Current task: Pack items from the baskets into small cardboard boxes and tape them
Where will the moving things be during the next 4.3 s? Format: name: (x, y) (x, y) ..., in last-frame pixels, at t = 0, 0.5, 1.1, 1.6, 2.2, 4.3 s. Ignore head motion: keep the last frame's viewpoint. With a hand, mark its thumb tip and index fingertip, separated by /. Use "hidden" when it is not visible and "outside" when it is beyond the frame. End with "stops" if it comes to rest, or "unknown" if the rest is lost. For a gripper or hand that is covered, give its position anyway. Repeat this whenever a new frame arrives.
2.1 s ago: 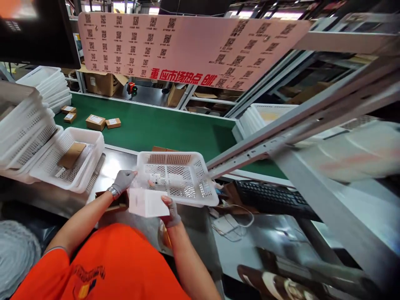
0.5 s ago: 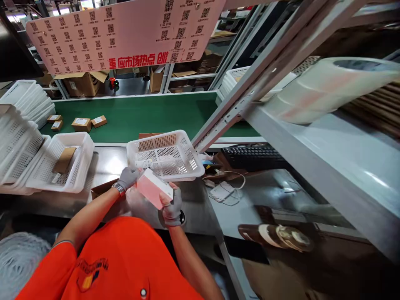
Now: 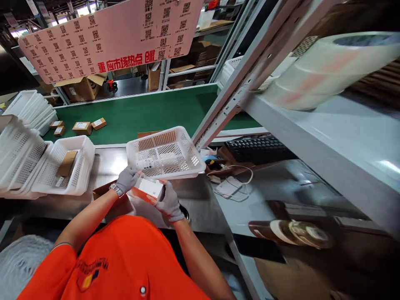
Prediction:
small white product box: (149, 189) (150, 189) (155, 189) (153, 191) (164, 178) (140, 199)
clear bubble wrap bag: (139, 188) (141, 184) (135, 175) (145, 182) (159, 162) (142, 181)
left hand: (139, 172)/(139, 179) (139, 177)/(138, 179) (146, 182)/(145, 189) (147, 185)/(145, 193) (149, 182)/(147, 169) (136, 190)/(136, 186)

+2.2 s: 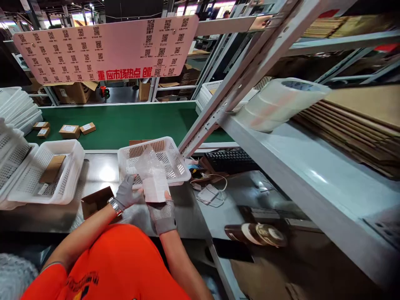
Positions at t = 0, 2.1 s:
small white product box: (155, 185) (132, 207)
clear bubble wrap bag: (150, 169) (134, 188)
left hand: (140, 188)/(138, 176) (129, 198)/(128, 193)
right hand: (165, 189)/(153, 183) (142, 204)/(143, 194)

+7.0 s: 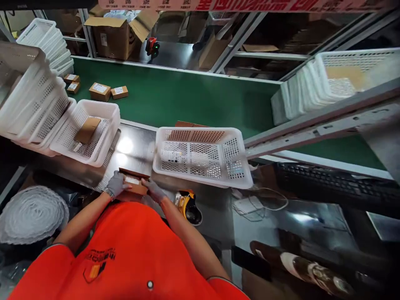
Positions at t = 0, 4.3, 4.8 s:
small brown cardboard box: (134, 183) hidden (152, 196)
yellow tape dispenser: (189, 208) (157, 199) (177, 228)
right hand: (141, 177)/(138, 179) (157, 210)/(157, 196) (182, 240)/(177, 225)

